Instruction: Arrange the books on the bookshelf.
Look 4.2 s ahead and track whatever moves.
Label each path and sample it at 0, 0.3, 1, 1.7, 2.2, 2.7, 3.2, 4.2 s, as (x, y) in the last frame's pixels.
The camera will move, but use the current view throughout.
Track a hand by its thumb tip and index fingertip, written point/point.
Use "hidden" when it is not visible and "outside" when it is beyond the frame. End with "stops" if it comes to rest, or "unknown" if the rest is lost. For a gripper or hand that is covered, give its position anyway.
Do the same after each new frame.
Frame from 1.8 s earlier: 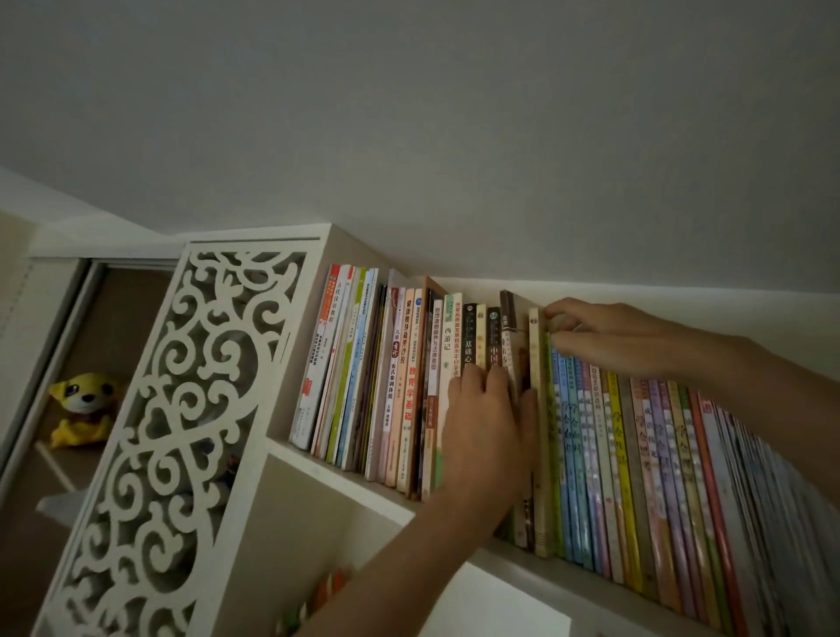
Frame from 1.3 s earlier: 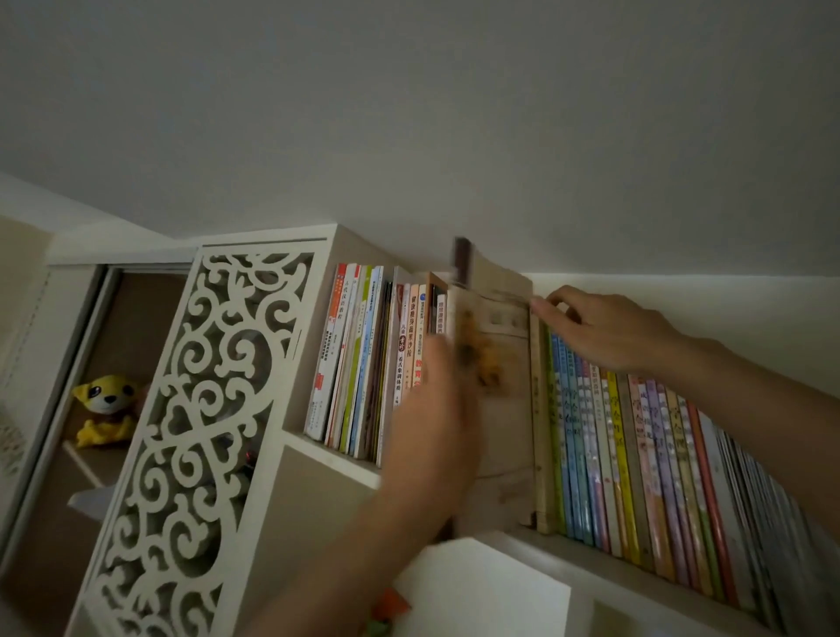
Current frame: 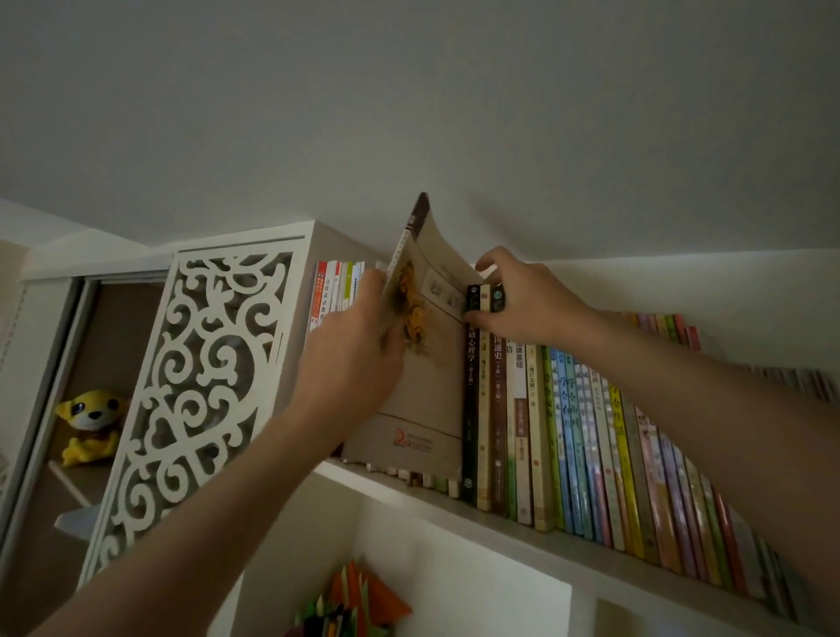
beige book with brown spine ends: (420, 368) (450, 364) (450, 385) stops
cream and green book (朝花夕拾): (509, 420) (509, 420) (509, 420) (509, 420) (514, 387) (461, 347) (369, 391) (399, 386)
left hand: (400, 308)/(394, 290) (451, 368)/(448, 358) (457, 417)/(446, 372) (491, 310)/(484, 282) (512, 300)/(483, 264) (407, 280)/(401, 268) (334, 316)/(330, 307) (393, 298)/(383, 279)
right hand: (463, 317)/(474, 270) (465, 324)/(476, 269) (492, 336)/(502, 283) (492, 333)/(503, 294) (507, 345)/(508, 298) (505, 343)/(509, 297) (446, 339)/(460, 284) (457, 330)/(482, 286)

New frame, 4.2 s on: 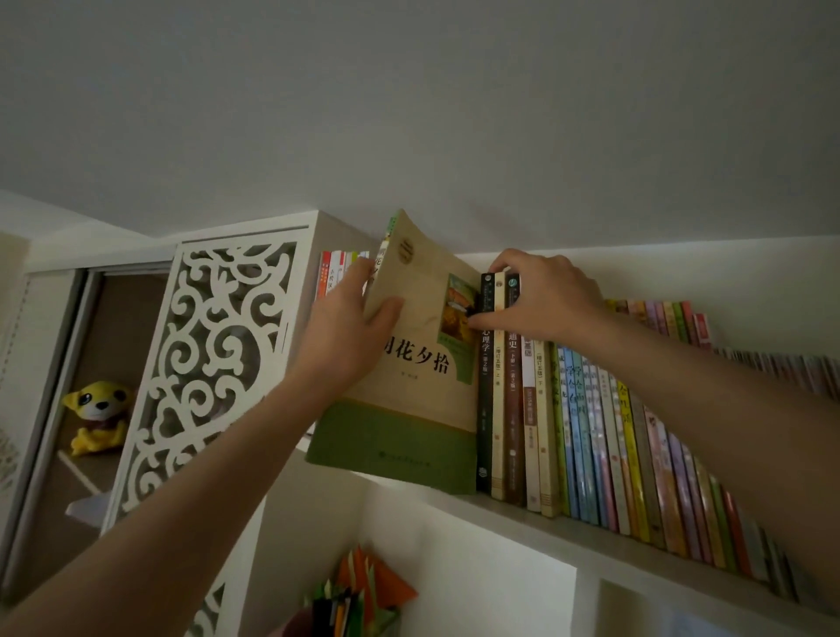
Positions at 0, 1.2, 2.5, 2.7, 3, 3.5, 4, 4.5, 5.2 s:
cream and green book (朝花夕拾): (407, 374) (465, 373) (469, 382) stops
orange and white textbook: (424, 321) (424, 321) (424, 321) (424, 321) (424, 321) (411, 374) (414, 335) (408, 349) (365, 328)
left hand: (399, 287)/(389, 268) (483, 370)/(460, 317) (442, 338)/(430, 290) (443, 316)/(433, 269) (446, 320)/(443, 275) (436, 330)/(417, 304) (443, 332)/(434, 312) (438, 369)/(417, 343) (328, 358)/(320, 343)
right hand: (462, 319)/(487, 275) (493, 338)/(504, 316) (447, 316)/(461, 255) (454, 313)/(470, 272) (464, 320)/(468, 283) (469, 315)/(471, 284) (461, 323)/(470, 282) stops

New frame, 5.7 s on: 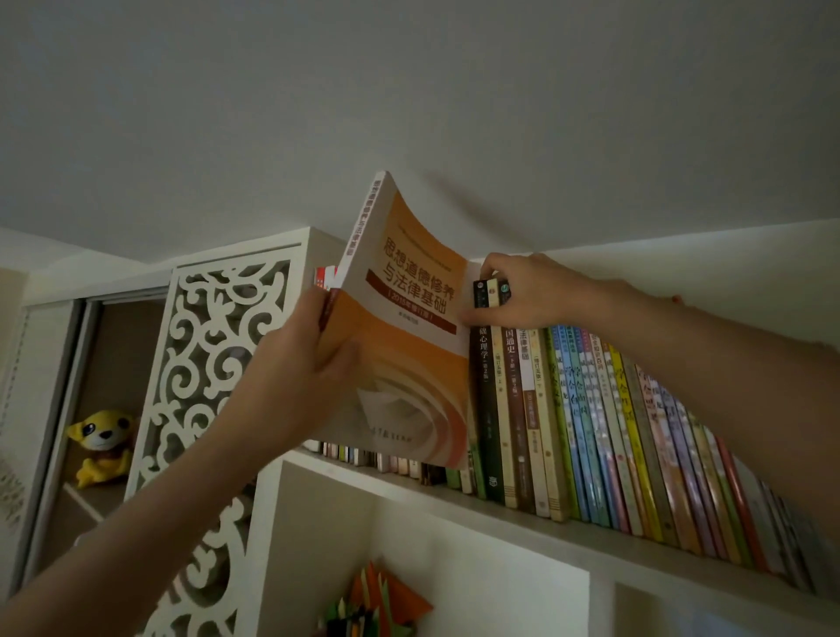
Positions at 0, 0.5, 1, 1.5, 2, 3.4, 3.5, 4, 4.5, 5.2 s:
orange and white textbook: (400, 335) (436, 342) (455, 366) (466, 389) (469, 395) stops
thin brown booklet (感悟): (392, 342) (392, 342) (392, 342) (392, 342) (392, 342) (392, 342) (392, 342) (392, 342) (401, 373) (372, 366)
left hand: (359, 327)/(357, 313) (402, 321)/(398, 312) (470, 386)/(463, 385) (508, 435)/(456, 331) (485, 431)/(462, 349) (434, 439)/(410, 351) (433, 442)/(414, 354) (424, 342)/(419, 337) (417, 347)/(412, 342) (393, 328)/(392, 327)
right hand: (455, 317)/(477, 287) (460, 318)/(481, 269) (469, 334)/(460, 289) (447, 311)/(462, 309) (446, 326)/(453, 290) (422, 319)/(423, 275) (420, 318)/(424, 263) (422, 327)/(417, 280) (429, 322)/(424, 279) (405, 317)/(423, 281)

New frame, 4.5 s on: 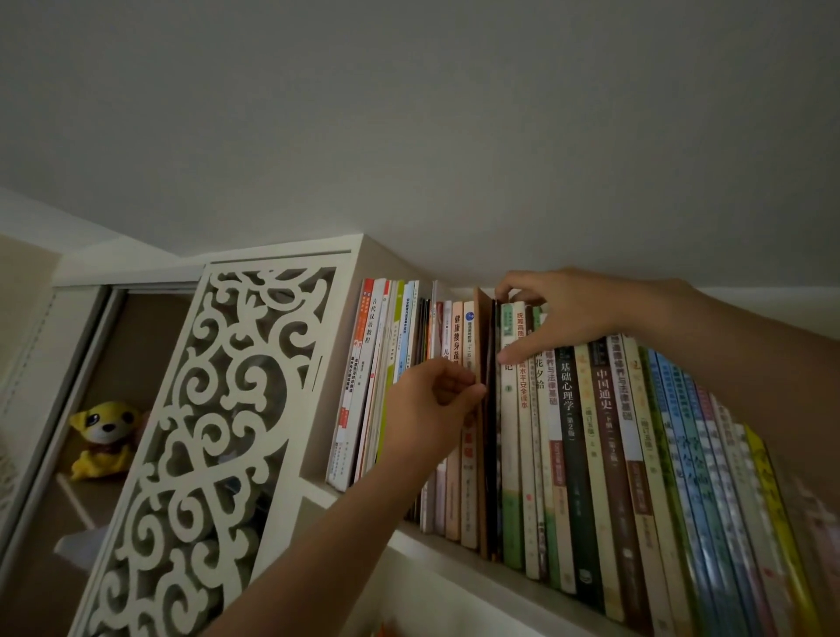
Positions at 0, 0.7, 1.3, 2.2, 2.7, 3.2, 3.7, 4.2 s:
thin brown booklet (感悟): (482, 420) (464, 412) (340, 390) (346, 397) (297, 404) (332, 378) (414, 391) (418, 399)
left hand: (480, 383)/(475, 376) (464, 359)/(461, 357) (320, 369)/(307, 339) (326, 371)/(311, 348) (276, 386)/(261, 359) (321, 364)/(312, 340) (432, 380)/(428, 379) (447, 428)/(428, 372)
right hand: (501, 356)/(493, 304) (477, 348)/(488, 306) (467, 308)/(480, 286) (450, 335)/(460, 319) (448, 335)/(441, 266) (441, 318)/(460, 283) (438, 317)/(451, 277) (443, 318)/(453, 280)

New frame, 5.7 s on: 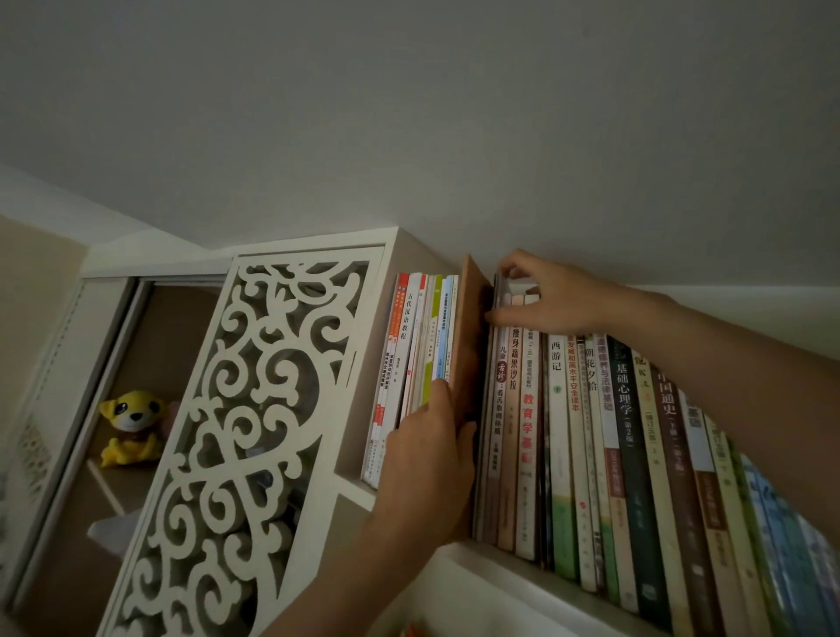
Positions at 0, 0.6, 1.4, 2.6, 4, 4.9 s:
thin brown booklet (感悟): (467, 387) (383, 407) (434, 362) (456, 370) hidden hidden
magazine with bird cover: (488, 407) (488, 407) (488, 407) (488, 407) (422, 403) (380, 392)
left hand: (476, 407)/(460, 374) (339, 396)/(332, 386) (406, 336)/(402, 313) (458, 418)/(442, 374) (379, 390)/(370, 365) (338, 367)/(324, 334)
right hand: (484, 314)/(493, 272) (467, 316)/(461, 292) (466, 324)/(487, 276) (492, 323)/(489, 268) (490, 327)/(492, 281) (469, 338)/(470, 298)

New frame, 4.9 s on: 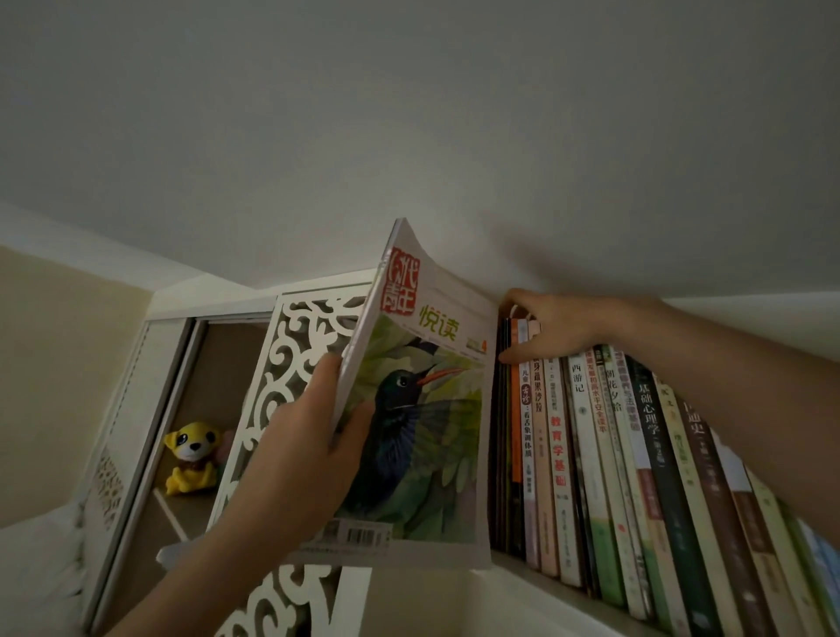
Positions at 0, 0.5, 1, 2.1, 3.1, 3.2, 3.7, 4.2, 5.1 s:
magazine with bird cover: (413, 420) (421, 417) (479, 408) (487, 425) stops
thin white book: (450, 361) (450, 361) (450, 361) (450, 361) (450, 361) (450, 361) (450, 361) (450, 361) (456, 381)
left hand: (375, 397)/(361, 368) (393, 374)/(376, 328) (466, 383)/(458, 351) (489, 421)/(469, 378) (487, 442)/(469, 380) (488, 445)/(468, 384) (477, 338)/(469, 300) (477, 325)/(473, 296) (451, 394)/(450, 390)
right hand: (498, 362)/(497, 322) (496, 362)/(509, 328) (500, 357)/(516, 328) (469, 339)/(490, 302) (479, 337)/(474, 318) (480, 338)/(474, 321) (481, 350)/(475, 308) (488, 352)/(481, 303) (502, 384)/(495, 324)

